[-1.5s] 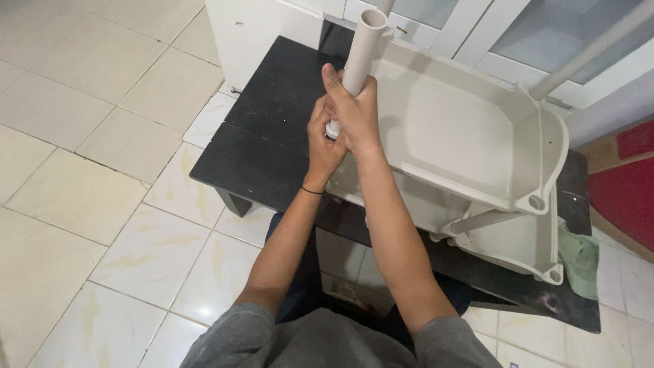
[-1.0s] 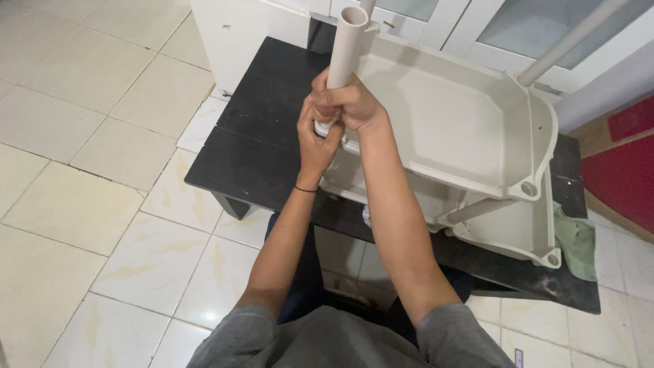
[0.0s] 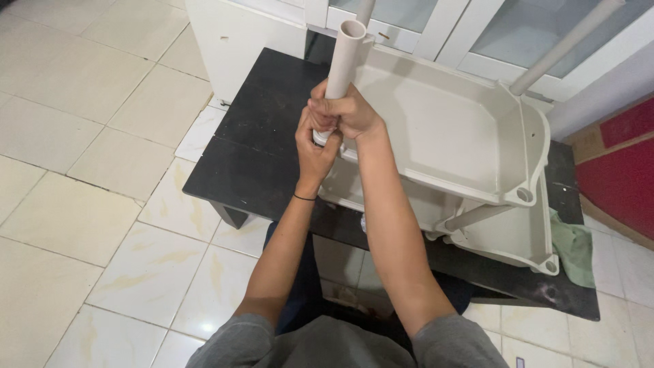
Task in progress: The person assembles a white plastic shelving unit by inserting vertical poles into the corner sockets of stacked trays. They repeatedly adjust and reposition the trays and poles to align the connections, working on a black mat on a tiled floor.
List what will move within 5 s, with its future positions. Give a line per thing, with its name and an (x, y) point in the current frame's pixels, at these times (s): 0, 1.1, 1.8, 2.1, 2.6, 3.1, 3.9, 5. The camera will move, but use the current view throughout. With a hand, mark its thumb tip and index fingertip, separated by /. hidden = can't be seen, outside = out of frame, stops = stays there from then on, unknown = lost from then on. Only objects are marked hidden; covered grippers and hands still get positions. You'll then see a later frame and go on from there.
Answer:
white plastic pole: (337, 80) (340, 83) (339, 87) (341, 85) (338, 89) (343, 83) (341, 78) (358, 63)
right hand: (311, 99)/(336, 110) (313, 100)/(337, 111) (315, 77)/(326, 108) (314, 98)/(336, 110) (311, 84)/(321, 92) (320, 108)/(337, 112) (313, 80)/(327, 99) (331, 41)/(345, 60)

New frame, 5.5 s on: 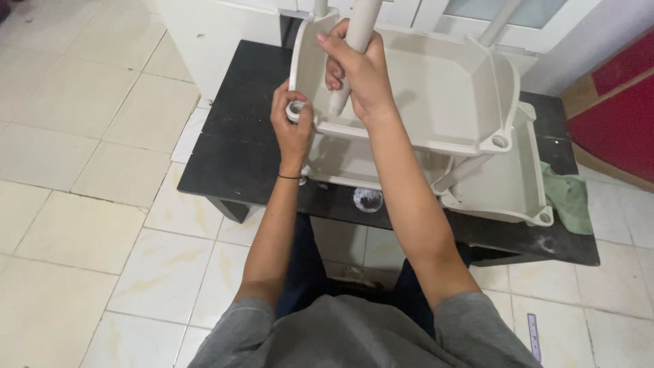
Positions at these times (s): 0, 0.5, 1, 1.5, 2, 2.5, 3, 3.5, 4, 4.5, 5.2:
white plastic pole: (357, 43) (502, 78) (614, 146) hidden hidden hidden (511, 186) (511, 186) (511, 186) hidden hidden
white plastic pole: (508, 8) hidden hidden hidden hidden hidden hidden (515, 100) (527, 104) (518, 107) (500, 123)
white tiered plastic shelving unit: (409, 97) (413, 117) (413, 117) (413, 117) (413, 117) (423, 117) (402, 121) (395, 122) (422, 122) (425, 115) (435, 112)
left hand: (307, 105)/(303, 101) (442, 145)/(442, 128) (526, 160)/(534, 118) (526, 169)/(529, 138) (521, 167)/(515, 153) (397, 175)/(381, 156) (373, 131)/(316, 118) (348, 121)/(308, 85) (450, 174)/(424, 174) (394, 153)/(366, 149) (384, 142)/(361, 125)
right hand: (324, 39)/(340, 48) (453, 89)/(480, 47) (593, 141)/(604, 123) (464, 177)/(462, 175) (513, 161)/(506, 155) (520, 148)/(529, 122) (460, 174)/(483, 146) (445, 195)/(468, 173) (508, 115)/(516, 101) (489, 143)/(499, 132) (468, 165)/(480, 154)

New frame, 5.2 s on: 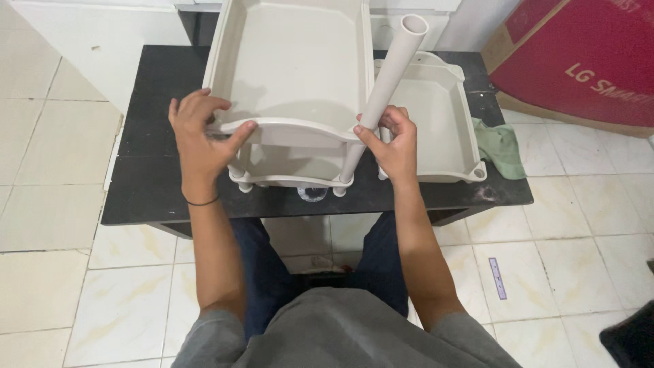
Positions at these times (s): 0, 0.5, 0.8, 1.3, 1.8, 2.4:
left hand: (256, 124)/(228, 110) (378, 145)/(357, 134) (382, 140)/(360, 133) (388, 135)/(361, 139) (383, 143)/(361, 136) (382, 139)/(359, 136)
right hand: (357, 129)/(366, 115) (379, 89)/(385, 67) (368, 68)/(375, 100) (378, 101)/(378, 113) (369, 70)/(375, 101) (361, 92)/(366, 94)

